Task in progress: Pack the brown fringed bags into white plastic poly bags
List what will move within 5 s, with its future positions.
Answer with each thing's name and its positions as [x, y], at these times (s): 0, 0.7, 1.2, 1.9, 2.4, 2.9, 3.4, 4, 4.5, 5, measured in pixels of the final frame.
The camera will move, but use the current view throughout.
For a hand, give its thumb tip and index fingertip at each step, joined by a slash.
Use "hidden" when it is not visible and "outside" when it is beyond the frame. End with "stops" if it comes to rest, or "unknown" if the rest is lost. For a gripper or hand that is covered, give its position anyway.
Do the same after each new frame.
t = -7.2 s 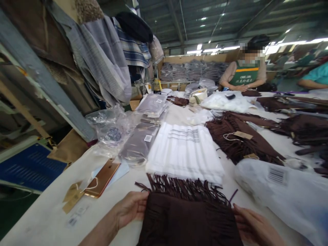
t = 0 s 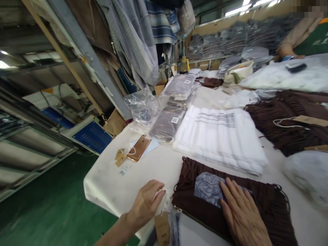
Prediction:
small clear plastic packet with dark contents: [213, 190] [214, 191] [215, 190] [212, 190] [213, 189] [212, 189] [223, 192] [224, 189] [223, 181] [223, 181]
left hand: [164, 193]/[167, 192] [135, 203]/[142, 207] [149, 187]/[158, 181] [161, 199]/[157, 194] [152, 171]/[146, 166] [145, 174]/[134, 170] [202, 189]/[212, 184] [218, 201]/[222, 190] [197, 152]/[200, 143] [205, 144]/[202, 135]
right hand: [223, 203]/[220, 184] [223, 205]/[220, 186] [223, 204]/[220, 186] [225, 206]/[219, 189] [225, 206]/[219, 187] [223, 205]/[221, 185] [222, 203]/[223, 185] [226, 204]/[221, 188] [220, 153]/[219, 145] [230, 142]/[221, 141]

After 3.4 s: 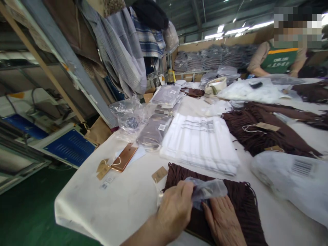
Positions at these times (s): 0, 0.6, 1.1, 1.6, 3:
small clear plastic packet with dark contents: [202, 193] [203, 190] [202, 183] stops
left hand: [184, 193]/[193, 187] [199, 204]/[203, 192] [182, 158]/[184, 148] [189, 149]/[187, 141] [171, 151]/[172, 152]
right hand: [203, 205]/[204, 187] [207, 205]/[202, 191] [202, 157]/[201, 150] [210, 147]/[203, 146] [247, 173]/[246, 173]

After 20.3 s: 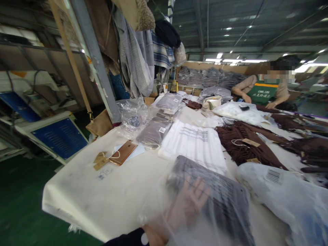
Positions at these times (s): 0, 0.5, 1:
brown fringed bag: [213, 198] [212, 210] [212, 210]
white poly bag with printed text: [205, 208] [205, 228] [209, 226]
left hand: [204, 203]/[208, 191] [172, 216]/[179, 215] [185, 220]/[191, 190]

